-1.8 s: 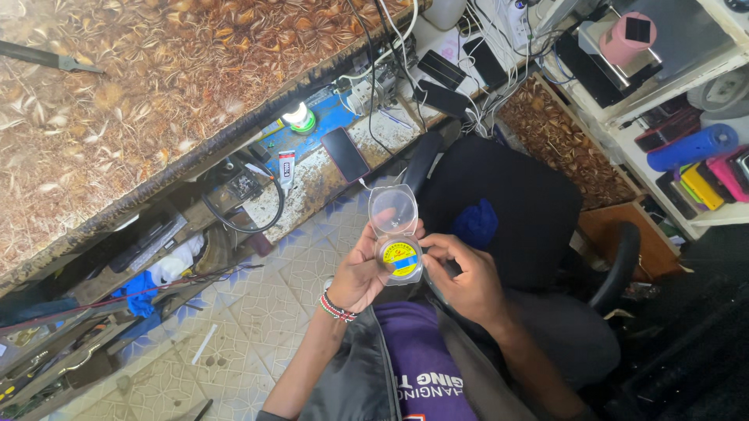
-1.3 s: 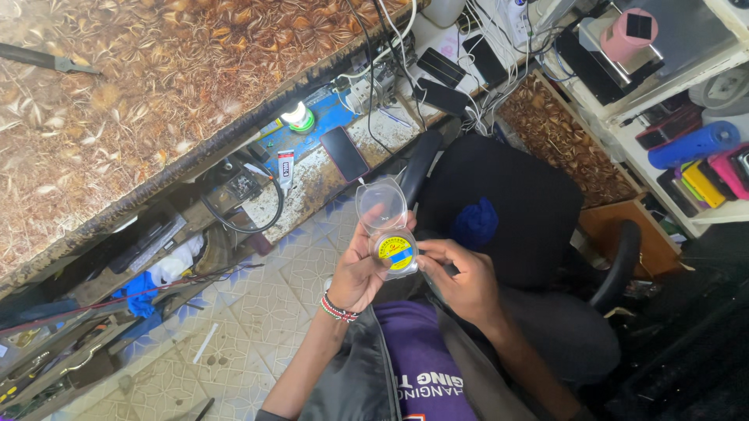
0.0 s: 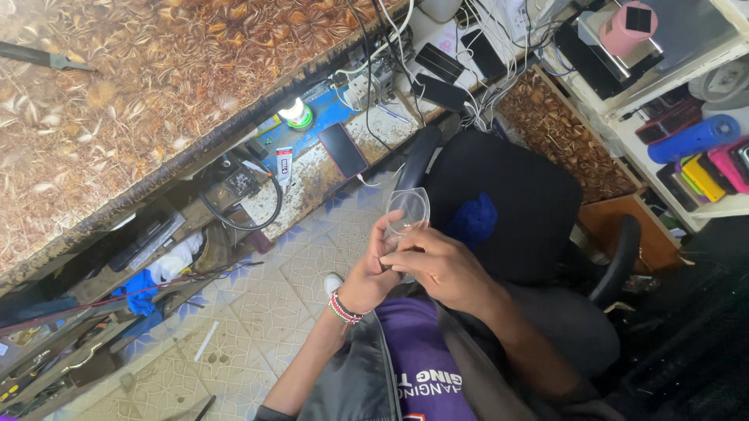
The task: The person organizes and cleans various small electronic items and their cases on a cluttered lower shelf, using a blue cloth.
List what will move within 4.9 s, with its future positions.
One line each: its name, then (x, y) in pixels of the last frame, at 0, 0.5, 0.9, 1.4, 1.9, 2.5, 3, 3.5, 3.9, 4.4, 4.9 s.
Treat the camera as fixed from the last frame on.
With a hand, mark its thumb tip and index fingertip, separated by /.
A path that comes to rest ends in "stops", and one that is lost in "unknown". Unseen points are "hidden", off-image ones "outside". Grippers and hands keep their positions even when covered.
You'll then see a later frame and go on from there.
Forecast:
small wire spool with yellow label: hidden (408, 266) (410, 265) (406, 258) (401, 247) (403, 260) (412, 269) (408, 260) stops
left hand: (408, 286)/(400, 220) (410, 289)/(404, 229) (409, 290)/(403, 227) (408, 281)/(395, 219) (401, 266)/(383, 213) (412, 280)/(401, 221) (412, 291)/(407, 233) (408, 281)/(396, 222) (405, 274)/(388, 217) (409, 270)/(387, 220) (408, 273)/(392, 222)
right hand: (396, 268)/(386, 269) (406, 249)/(400, 243) (424, 242)/(424, 239) (435, 250)/(432, 252) (426, 256)/(426, 258) (403, 262)/(387, 251) (416, 243)/(412, 242) (437, 245)/(434, 247) (431, 255)/(433, 257) (426, 259)/(427, 257) (430, 264)/(435, 262)

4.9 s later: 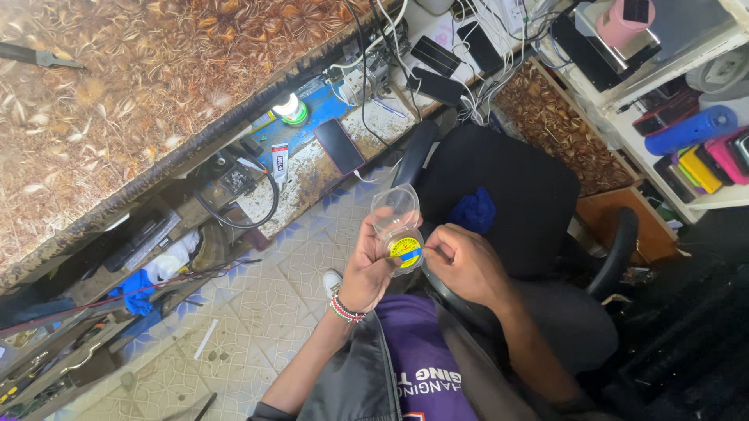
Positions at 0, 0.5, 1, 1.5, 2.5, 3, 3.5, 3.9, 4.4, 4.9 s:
clear plastic hinged case: (400, 232) (401, 234) (404, 244) (402, 245) (387, 241) (397, 245) (401, 246) stops
small wire spool with yellow label: (405, 253) (403, 251) (406, 258) (404, 256) (387, 240) (397, 245) (401, 244) stops
left hand: (406, 270)/(390, 219) (403, 266)/(401, 220) (404, 272)/(407, 228) (400, 269)/(403, 229) (389, 255)/(369, 233) (397, 257)/(388, 235) (399, 255)/(390, 230) (401, 258)/(395, 221) (382, 248)/(407, 213) (399, 267)/(408, 215)
right hand: (428, 260)/(433, 258) (429, 262)/(436, 261) (433, 268)/(440, 270) (416, 268)/(409, 251) (418, 276)/(410, 239) (414, 258)/(411, 257) (414, 251)/(415, 255) (413, 258)/(416, 252) (420, 255)/(416, 250) (421, 256)/(418, 252)

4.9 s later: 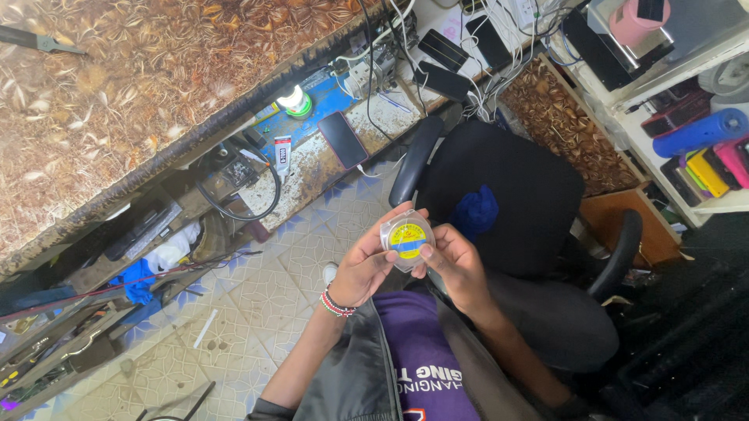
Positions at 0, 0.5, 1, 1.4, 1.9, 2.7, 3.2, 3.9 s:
clear plastic hinged case: (406, 241) (407, 241) (403, 234) (413, 244) (413, 241) (401, 227) stops
small wire spool with yellow label: (407, 241) (408, 240) (401, 233) (410, 246) (402, 266) (410, 240) (417, 240) (406, 249)
left hand: (400, 264)/(410, 211) (397, 266)/(402, 205) (386, 249)/(397, 205) (390, 252)/(411, 216) (387, 241)/(431, 234) (380, 230)/(409, 212) (381, 230)/(414, 213) (383, 230)/(416, 215)
right hand: (423, 253)/(420, 248) (430, 246)/(416, 250) (417, 269)/(423, 228) (441, 251)/(438, 229) (452, 244)/(462, 222) (429, 258)/(419, 244) (445, 239)/(431, 237) (422, 251)/(430, 239)

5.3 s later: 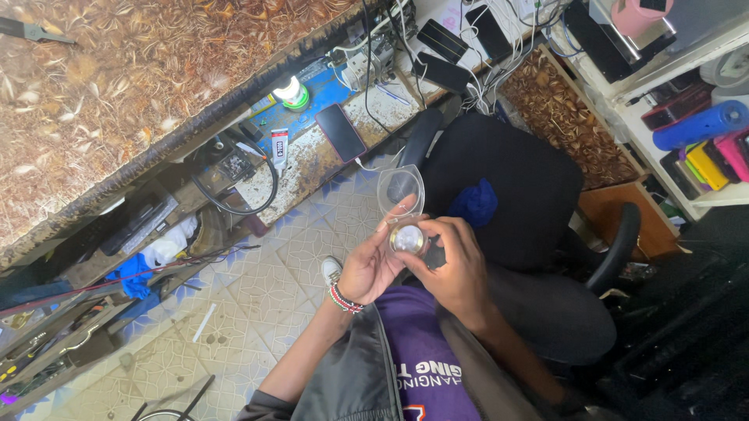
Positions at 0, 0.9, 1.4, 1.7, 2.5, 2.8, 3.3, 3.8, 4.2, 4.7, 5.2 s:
clear plastic hinged case: (403, 218) (400, 218) (396, 222) (402, 228) (416, 235) (417, 242) (425, 249) (418, 268) (407, 273) (403, 285) (405, 285)
small wire spool with yellow label: (408, 239) (405, 241) (397, 245) (399, 250) (402, 252) (402, 248) (407, 249) (408, 253) (409, 254) (412, 267) (414, 269)
left hand: (387, 231)/(412, 206) (383, 230)/(410, 207) (382, 230)/(411, 208) (414, 259)/(415, 217) (412, 266)/(402, 243) (410, 263)/(412, 232) (410, 264)/(407, 238) (413, 260)/(416, 246) (414, 261)/(411, 241) (415, 274)/(423, 251) (413, 278)/(424, 260)
right hand: (396, 260)/(422, 227) (400, 261)/(419, 228) (436, 254)/(431, 220) (428, 244)/(423, 229) (436, 227)/(433, 222) (430, 228)/(425, 222) (430, 226)/(427, 223) (422, 233)/(416, 231) (416, 239)/(415, 236) (414, 250)/(411, 247) (410, 253)/(403, 244)

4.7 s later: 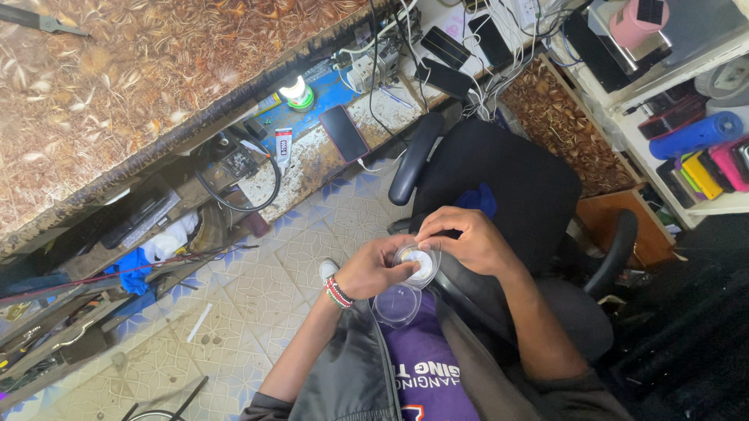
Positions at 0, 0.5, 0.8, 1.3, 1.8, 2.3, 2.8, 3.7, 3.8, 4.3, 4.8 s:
clear plastic hinged case: (407, 283) (409, 283) (410, 283) (408, 260) (405, 233) (414, 232) (412, 232) (414, 234) (414, 233) (411, 232) (408, 237)
small wire spool with yellow label: (417, 265) (419, 268) (419, 266) (422, 244) (417, 231) (414, 232) (412, 232) (414, 235) (414, 234) (410, 232) (405, 235)
left hand: (419, 272)/(428, 250) (418, 276)/(428, 259) (418, 273)/(424, 257) (391, 236)/(399, 221) (370, 218)/(407, 219) (391, 230)/(406, 218) (395, 230)/(406, 214) (398, 235)/(412, 217) (405, 242)/(411, 220) (404, 243)/(408, 220) (408, 247)/(409, 230)
right hand: (419, 248)/(417, 245) (415, 251)/(409, 242) (416, 250)/(416, 241) (429, 224)/(424, 224) (435, 221)/(431, 217) (431, 223)/(427, 221) (435, 222)/(425, 219) (431, 236)/(433, 218) (431, 235)/(433, 218) (419, 247)/(426, 237) (414, 253)/(418, 235)

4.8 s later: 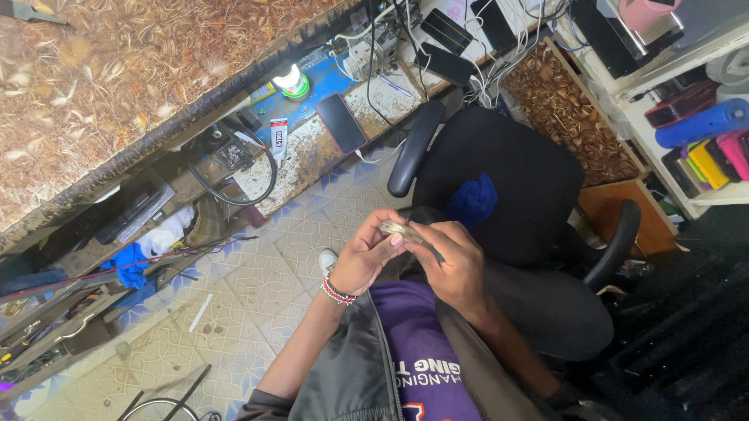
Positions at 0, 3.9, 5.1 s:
blue cloth: (473, 199) (473, 199) (439, 178)
black office chair: (521, 216) (516, 221) (480, 185)
left hand: (403, 242)/(405, 224) (347, 299)/(347, 276) unknown
right hand: (410, 250)/(414, 231) (639, 205)/(638, 220) (449, 168)/(449, 160)

